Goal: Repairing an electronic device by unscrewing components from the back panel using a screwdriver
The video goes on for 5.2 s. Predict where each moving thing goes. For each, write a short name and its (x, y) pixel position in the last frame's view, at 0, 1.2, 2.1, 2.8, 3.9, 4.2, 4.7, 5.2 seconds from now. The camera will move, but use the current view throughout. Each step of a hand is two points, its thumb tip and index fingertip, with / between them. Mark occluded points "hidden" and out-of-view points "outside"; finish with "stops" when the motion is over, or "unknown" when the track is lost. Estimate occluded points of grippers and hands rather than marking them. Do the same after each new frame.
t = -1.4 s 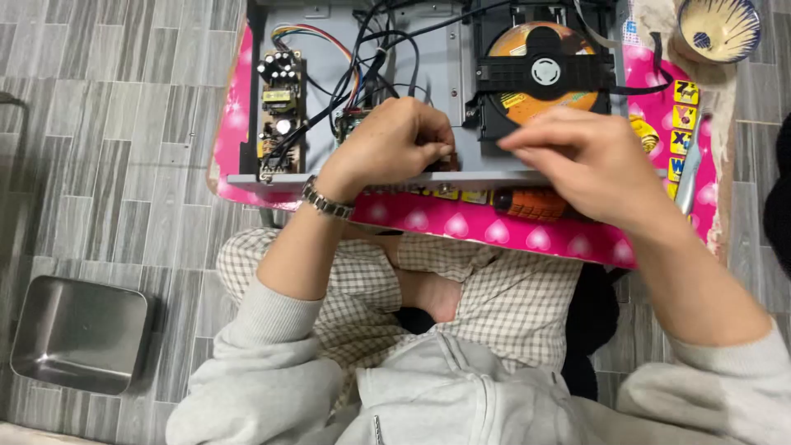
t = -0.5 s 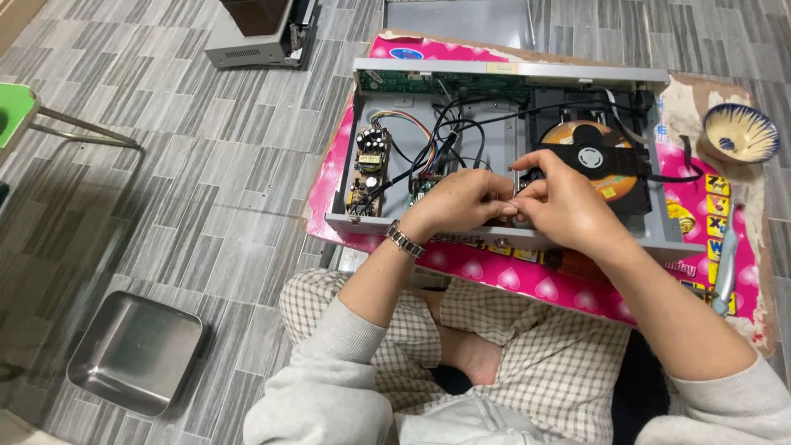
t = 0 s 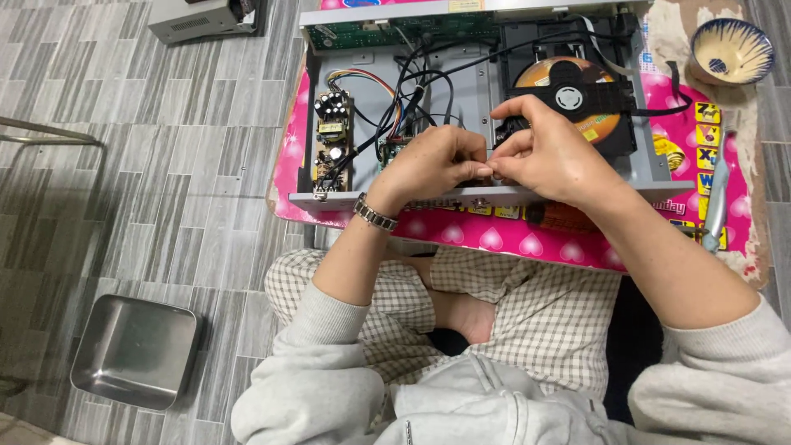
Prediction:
orange and black screwdriver: (539, 214) (528, 220) (572, 284) (527, 257) (513, 251) (502, 254) (493, 249) (493, 248)
small brown circuit board: (482, 180) (464, 170) (482, 172) (485, 171) (487, 163) stops
left hand: (488, 174)/(484, 178) (458, 166)/(458, 173) (470, 158)/(472, 166) (469, 159)/(472, 167) (469, 145)/(462, 153) (475, 144)/(462, 156) (478, 140)/(465, 150) (475, 137)/(467, 149)
right hand: (500, 167)/(496, 112) (544, 236)/(543, 201) (582, 341)/(639, 344) (530, 309)/(571, 317) (510, 290)/(532, 249) (497, 303)/(519, 254) (508, 292)/(496, 252) (505, 295)/(499, 255)

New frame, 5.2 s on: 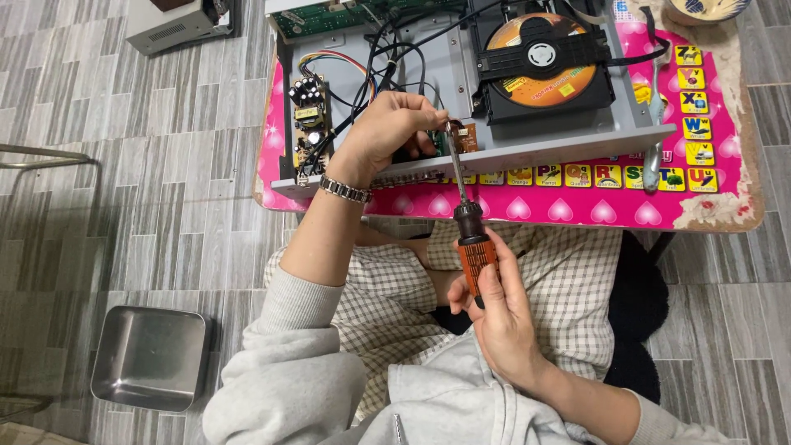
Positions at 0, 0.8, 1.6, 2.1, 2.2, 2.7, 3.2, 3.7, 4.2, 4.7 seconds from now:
orange and black screwdriver: (470, 225) (476, 219) (499, 239) (511, 274) (509, 275) (503, 273) stops
small brown circuit board: (463, 136) (464, 136) (458, 140) (451, 153) (451, 153) (454, 156) (454, 157) hidden hidden hidden
left hand: (443, 113)/(435, 127) (438, 112)/(442, 123) (442, 128)/(458, 122) (446, 150)/(455, 142) (445, 153)/(454, 146) (454, 151)/(450, 159) (459, 150)/(443, 164) (457, 150)/(453, 154) (454, 153)/(452, 153) (435, 157)/(460, 157)
right hand: (485, 271)/(479, 232) (502, 254)/(477, 229) (525, 281)/(508, 244) (539, 320)/(524, 281) (536, 321)/(522, 284) (529, 315)/(517, 279) stops

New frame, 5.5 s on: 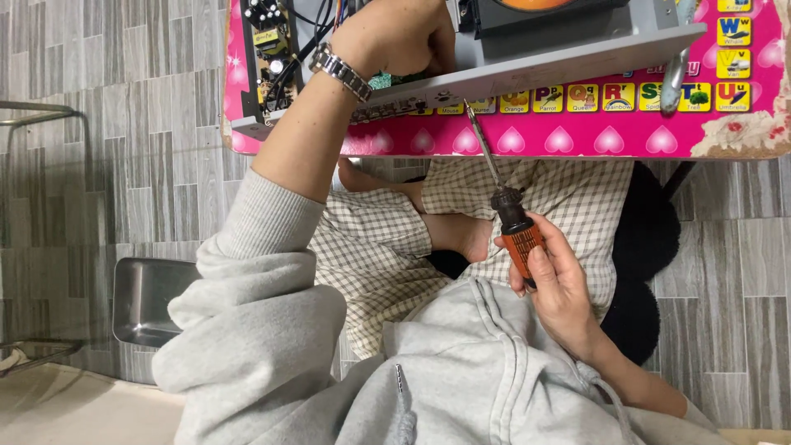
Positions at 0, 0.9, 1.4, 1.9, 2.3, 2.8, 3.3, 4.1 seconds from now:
left hand: (415, 56)/(455, 63) (425, 69)/(454, 63) (432, 67)/(449, 60) (434, 69)/(449, 63) (435, 69)/(450, 67) (412, 72)/(450, 69) (433, 56)/(453, 51) (428, 61)/(456, 67)

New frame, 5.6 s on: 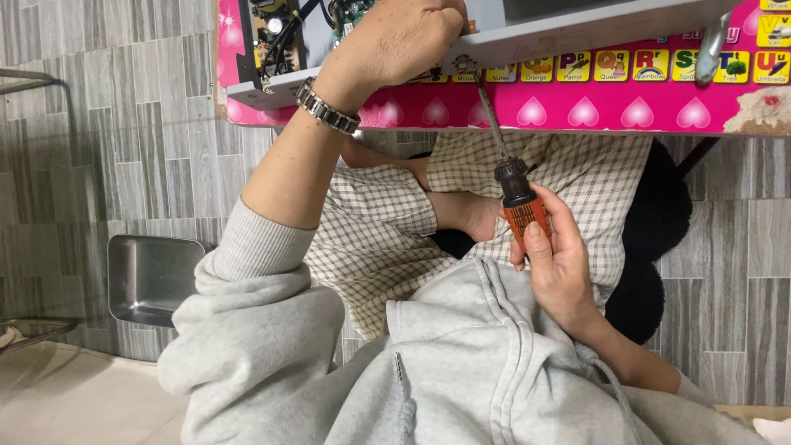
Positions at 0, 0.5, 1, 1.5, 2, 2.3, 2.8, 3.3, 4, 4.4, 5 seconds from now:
orange and black screwdriver: (513, 177) (515, 177) (512, 176) (513, 175) (509, 175) (513, 175) (501, 178) (498, 180) stops
right hand: (528, 228)/(530, 186) (530, 229)/(533, 187) (529, 227)/(530, 187) (518, 233)/(538, 186) (523, 236)/(547, 185) (520, 243)/(546, 206) (531, 234)/(512, 209) (527, 240)/(506, 224) (518, 252)/(499, 226) (529, 243)/(508, 214) (529, 244)/(502, 227)

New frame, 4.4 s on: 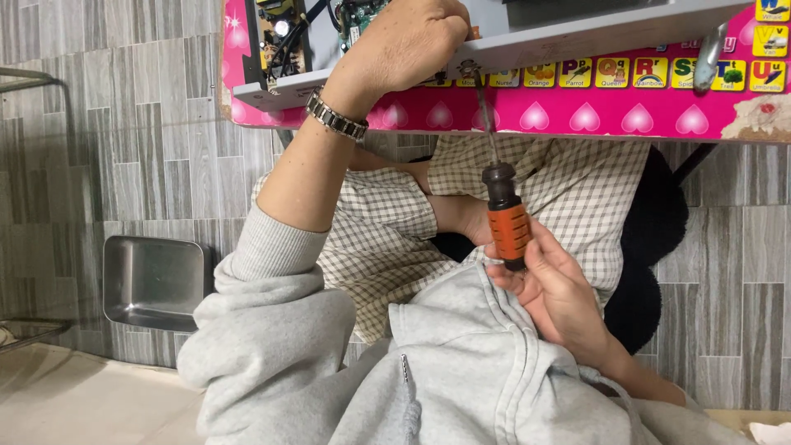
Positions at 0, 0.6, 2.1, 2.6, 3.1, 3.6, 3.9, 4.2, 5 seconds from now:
orange and black screwdriver: (499, 180) (495, 182) (507, 180) (520, 178) (511, 181) (512, 181) (512, 182) (514, 180) (507, 183)
left hand: (456, 35)/(454, 35) (464, 33)/(455, 38) (460, 39)/(452, 59) (462, 38)/(442, 64) (464, 38)/(447, 67) (464, 41)/(446, 66) (468, 40)/(449, 65) (470, 38)/(455, 65) (472, 35)/(458, 61)
right hand: (531, 245)/(510, 216) (530, 246)/(503, 228) (544, 238)/(519, 218) (557, 229)/(529, 218) (544, 231)/(519, 206) (540, 231)/(515, 211) (537, 233)/(522, 210) (532, 233)/(517, 204) (542, 237)/(517, 228)

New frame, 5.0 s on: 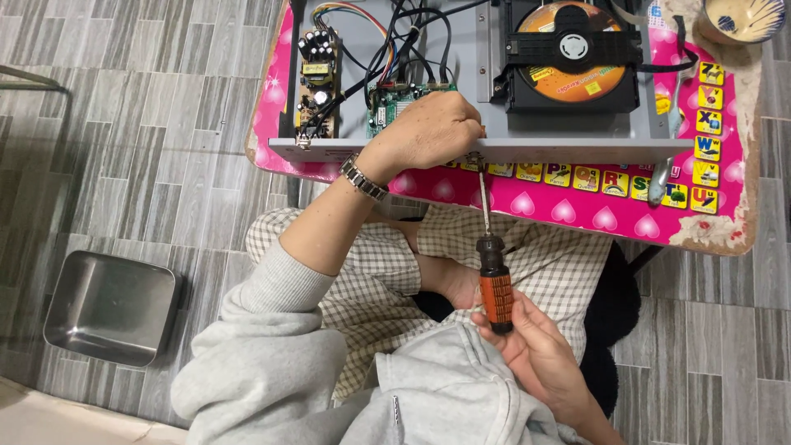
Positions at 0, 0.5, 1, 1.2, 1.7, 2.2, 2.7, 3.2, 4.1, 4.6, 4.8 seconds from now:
right hand: (517, 304)/(495, 293) (522, 305)/(494, 291) (509, 314)/(493, 291) (513, 310)/(493, 287) (508, 315)/(490, 290) (525, 300)/(500, 287) (497, 298)/(515, 256) (500, 291)/(514, 260) (493, 277)/(503, 251) (513, 262)/(486, 267) (530, 254)/(488, 290)

